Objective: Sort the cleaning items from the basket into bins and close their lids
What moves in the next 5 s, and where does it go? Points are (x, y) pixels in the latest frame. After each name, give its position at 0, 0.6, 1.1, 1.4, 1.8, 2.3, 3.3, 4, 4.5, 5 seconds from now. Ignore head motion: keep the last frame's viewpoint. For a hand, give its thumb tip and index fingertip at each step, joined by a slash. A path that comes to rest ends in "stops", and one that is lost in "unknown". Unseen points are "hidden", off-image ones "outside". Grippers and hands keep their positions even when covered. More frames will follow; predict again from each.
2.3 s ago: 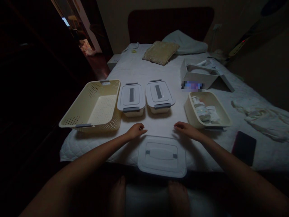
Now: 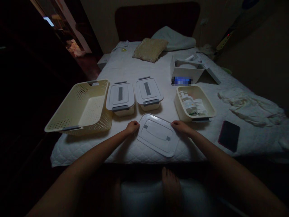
white lid with grey handle: (158, 135) (163, 120) (160, 101) (150, 105) (149, 107) (144, 109) (157, 104) (196, 97) stops
left hand: (139, 125)/(138, 127) (143, 116)/(140, 118) (145, 98)/(150, 105) (143, 99)/(147, 100) (145, 99)/(145, 98) (139, 102)/(139, 99) (146, 104)/(145, 103) (181, 103)/(179, 101) (185, 101)/(183, 101) (183, 101)/(182, 102)
right hand: (171, 124)/(172, 127) (180, 111)/(178, 112) (185, 106)/(181, 102) (170, 118)/(164, 114) (158, 128)/(152, 123) (161, 118)/(160, 107) (173, 98)/(173, 98) (209, 96)/(210, 95) (209, 98)/(209, 98) (208, 98)/(208, 97)

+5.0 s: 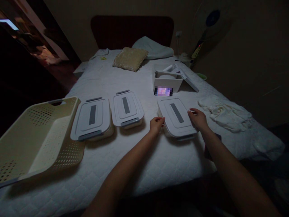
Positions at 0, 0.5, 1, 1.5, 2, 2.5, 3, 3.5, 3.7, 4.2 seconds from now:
white lid with grey handle: (177, 114) (176, 115) (176, 115) (173, 119) stops
cream plastic bin with grey latches: (177, 125) (176, 126) (176, 126) (173, 131) (173, 133) (173, 133) (173, 133) (173, 133) (175, 134) (174, 131)
left hand: (164, 118)/(163, 119) (164, 118)/(164, 120) (165, 118)/(165, 122) (159, 119)/(159, 122) (165, 132)/(167, 128) (166, 143)/(167, 137) (168, 146)/(168, 138) (169, 145)/(167, 138) (164, 134)/(162, 130) (162, 123)/(160, 121)
right hand: (189, 111)/(189, 110) (188, 112)/(189, 110) (188, 113)/(186, 115) (185, 118)/(185, 121) (185, 123)/(186, 117) (178, 146)/(177, 137) (177, 145)/(179, 138) (177, 143)/(181, 139) (184, 135)/(186, 130) (185, 120)/(185, 125)

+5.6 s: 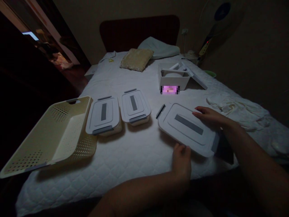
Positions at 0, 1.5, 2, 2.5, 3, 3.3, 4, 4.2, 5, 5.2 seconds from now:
white lid with grey handle: (188, 126) (185, 125) (186, 125) (179, 126) (179, 126) (179, 126) (178, 126) (178, 123) (174, 119) (174, 119)
cream plastic bin with grey latches: (185, 134) (185, 134) (185, 134) (177, 137) (177, 137) (176, 138) (176, 138) (178, 135) (175, 131) (175, 129)
left hand: (189, 145)/(192, 147) (166, 120)/(165, 121) unknown
right hand: (191, 114)/(191, 114) (203, 126)/(201, 129) (197, 113)/(199, 116) (180, 108)/(180, 107) (194, 118)/(200, 115) (193, 124)/(195, 126) (191, 125)/(196, 130) (189, 119)/(196, 123) (190, 115)/(190, 113) (185, 143)/(184, 134)

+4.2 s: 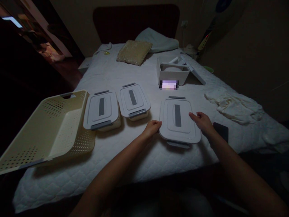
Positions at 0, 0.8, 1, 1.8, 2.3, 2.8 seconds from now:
white lid with grey handle: (178, 118) (174, 113) (174, 114) (175, 115) stops
cream plastic bin with grey latches: (178, 129) (175, 125) (175, 123) (176, 126) stops
left hand: (163, 121)/(161, 126) (164, 125)/(159, 122) (175, 145)/(177, 137) (179, 145)/(175, 137) (180, 144)/(174, 136) (179, 143)/(173, 136)
right hand: (189, 113)/(195, 118) (190, 109)/(190, 107) (184, 137)/(184, 128) (185, 140)/(184, 132) (183, 142)/(187, 134) (182, 140)/(186, 135)

